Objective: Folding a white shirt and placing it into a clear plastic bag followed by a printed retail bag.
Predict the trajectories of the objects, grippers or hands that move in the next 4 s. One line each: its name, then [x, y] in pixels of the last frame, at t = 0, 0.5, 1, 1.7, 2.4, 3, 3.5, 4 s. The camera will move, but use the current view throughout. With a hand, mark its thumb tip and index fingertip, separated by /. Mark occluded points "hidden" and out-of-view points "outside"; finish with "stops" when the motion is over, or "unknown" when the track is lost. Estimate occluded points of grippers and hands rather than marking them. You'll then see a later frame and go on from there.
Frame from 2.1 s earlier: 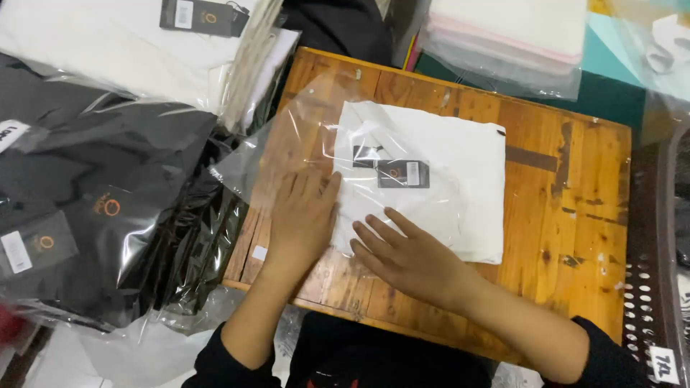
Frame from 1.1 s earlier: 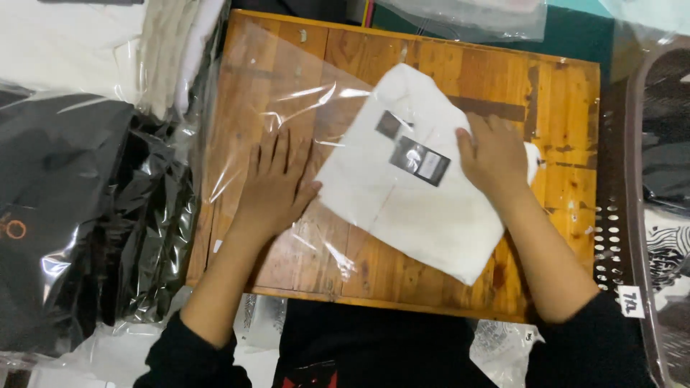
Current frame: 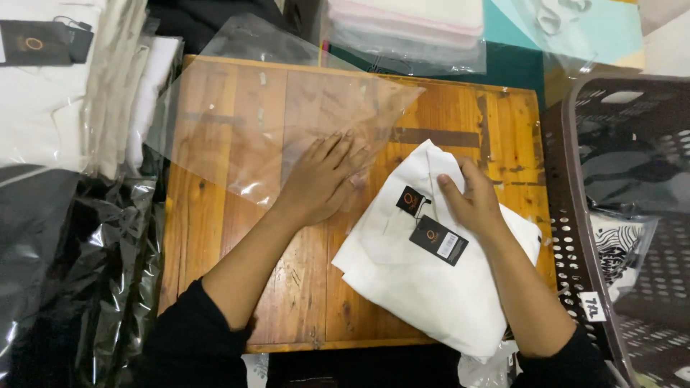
folded white shirt with tags: [437, 248] [421, 260] [420, 259] [417, 268] [417, 233] [415, 231] [423, 212] [429, 204]
clear plastic bag: [278, 116] [290, 116] [302, 136] [297, 135] [306, 146] [307, 146] [320, 140] [323, 147]
left hand: [357, 179]/[371, 149] [365, 192]/[375, 161] [373, 211]/[384, 162] [354, 175]/[377, 146] [367, 213]/[389, 174] [373, 227]/[396, 187] [362, 190]/[367, 151] [331, 229]/[318, 242]
right hand: [440, 175]/[443, 166] [402, 176]/[402, 165] [412, 183]/[416, 149] [429, 205]/[433, 181] [413, 154]/[451, 113] [408, 148]/[454, 100] [435, 150]/[453, 120] [357, 255]/[361, 226]

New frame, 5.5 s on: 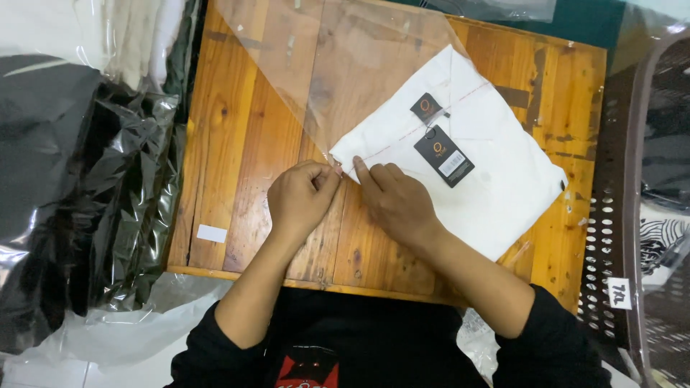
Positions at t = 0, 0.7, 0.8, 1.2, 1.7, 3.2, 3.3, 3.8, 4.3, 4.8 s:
folded white shirt with tags: [453, 156] [453, 154] [453, 154] [446, 144] [459, 177] [459, 177] [459, 177] [482, 184] [478, 128] [498, 129]
clear plastic bag: [350, 75] [346, 66] [345, 69] [341, 68] [369, 75] [418, 145] [418, 143] [447, 132] [447, 93] [451, 112]
left hand: [336, 176]/[337, 180] [367, 191]/[354, 146] [365, 190]/[351, 147] [354, 184]/[349, 141] [299, 142]/[286, 123] [348, 231]/[350, 237] [343, 231]/[344, 235] [338, 179]/[339, 180] [348, 116]/[345, 119] [356, 149]/[350, 153]
right hand: [370, 191]/[362, 166] [442, 206]/[446, 158] [428, 205]/[432, 158] [410, 189]/[415, 144] [500, 91]/[497, 92] [516, 221]/[503, 219] [514, 227]/[504, 223] [497, 245]/[487, 245] [514, 167]/[505, 174] [522, 194]/[514, 198]

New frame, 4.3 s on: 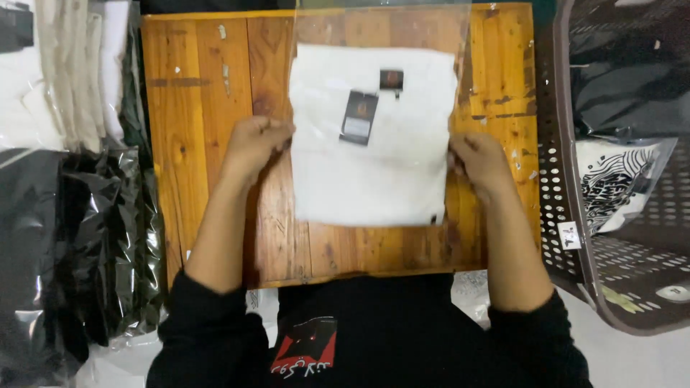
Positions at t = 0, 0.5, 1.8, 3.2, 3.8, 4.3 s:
folded white shirt with tags: [372, 135] [375, 141] [378, 111] [378, 111] [386, 93] [382, 107]
clear plastic bag: [375, 86] [379, 105] [378, 113] [379, 109] [387, 104] [381, 117]
left hand: [291, 128]/[289, 130] [301, 158]/[298, 162] [322, 200]/[317, 176] [301, 199]/[297, 190] [323, 185]/[301, 163] [319, 198]/[299, 167]
right hand: [453, 140]/[447, 147] [464, 164]/[457, 169] [428, 200]/[445, 173] [435, 190]/[451, 195] [446, 191]/[455, 191] [434, 211]/[467, 192]

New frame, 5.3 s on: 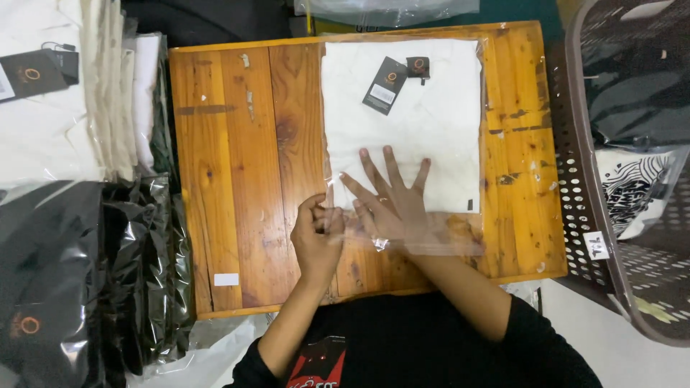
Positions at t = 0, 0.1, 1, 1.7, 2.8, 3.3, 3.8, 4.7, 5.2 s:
folded white shirt with tags: [402, 126] [401, 123] [400, 135] [400, 135] [400, 135] [408, 151] [421, 122] [398, 116] [412, 128]
clear plastic bag: [403, 140] [403, 139] [399, 149] [399, 149] [399, 149] [409, 162] [415, 140] [397, 131] [411, 137]
left hand: [337, 212]/[323, 198] [338, 211]/[323, 199] [364, 182]/[350, 141] [403, 163]/[370, 112] [364, 168]/[319, 129] [335, 153]/[321, 148] [387, 158]/[409, 107] [376, 208]/[370, 168] [411, 247]/[411, 200]
right hand: [360, 200]/[341, 173] [355, 198]/[338, 168] [470, 157]/[482, 117] [418, 149]/[426, 113] [412, 180]/[411, 140] [364, 254]/[375, 197] [436, 224]/[406, 239] [445, 214]/[454, 179] [469, 211]/[480, 179]

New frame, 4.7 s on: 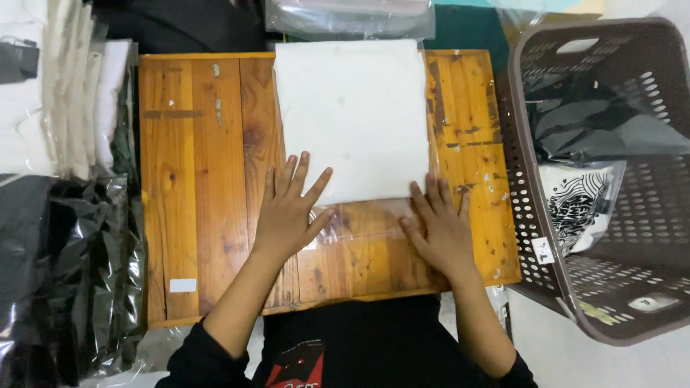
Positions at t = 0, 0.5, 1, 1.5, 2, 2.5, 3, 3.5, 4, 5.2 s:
folded white shirt with tags: [354, 122] [366, 132] [364, 138] [358, 156] stops
clear plastic bag: [356, 138] [369, 143] [368, 149] [371, 168] [372, 175] [373, 175] [374, 175] [370, 173] [355, 178] [356, 161]
thin adhesive backing strip: hidden hidden hidden [407, 237] [407, 237] [402, 235] [401, 234] [479, 253] hidden [531, 240]
left hand: [336, 212]/[331, 173] [369, 250]/[369, 204] [336, 234]/[364, 198] [333, 249]/[352, 195] [337, 257]/[351, 194] [335, 257]/[351, 193] [337, 256]/[350, 193] [319, 251]/[345, 182] [272, 215]/[267, 196] [289, 227]/[289, 220]
right hand: [403, 219]/[412, 187] [423, 215]/[435, 185] [407, 221]/[409, 200] [336, 270]/[332, 260] [344, 268]/[347, 273] [332, 256]/[332, 256] [335, 257]/[331, 259] [532, 267]/[547, 257] [590, 252]/[580, 248] [439, 224]/[445, 217]

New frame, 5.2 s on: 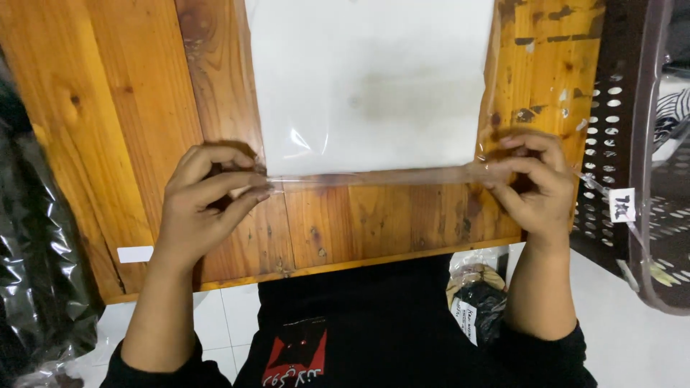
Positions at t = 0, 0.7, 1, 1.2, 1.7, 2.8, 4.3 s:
folded white shirt with tags: [369, 70] [369, 70] [369, 70] [369, 70] [369, 70] [369, 70] [377, 44]
clear plastic bag: [369, 78] [372, 67] [374, 66] [373, 64] [373, 63] [378, 60] [379, 42]
left hand: [268, 188]/[266, 180] [275, 199]/[269, 171] [254, 171]/[241, 142] [272, 183]/[261, 157] [260, 150]/[258, 146] [266, 148]/[231, 123] [281, 96]/[273, 79]
right hand: [483, 175]/[495, 166] [496, 169]/[496, 151] [507, 144]/[507, 143] [506, 142]/[502, 140] [497, 126]/[497, 131] [497, 121]/[514, 117] [351, 198]/[365, 140]

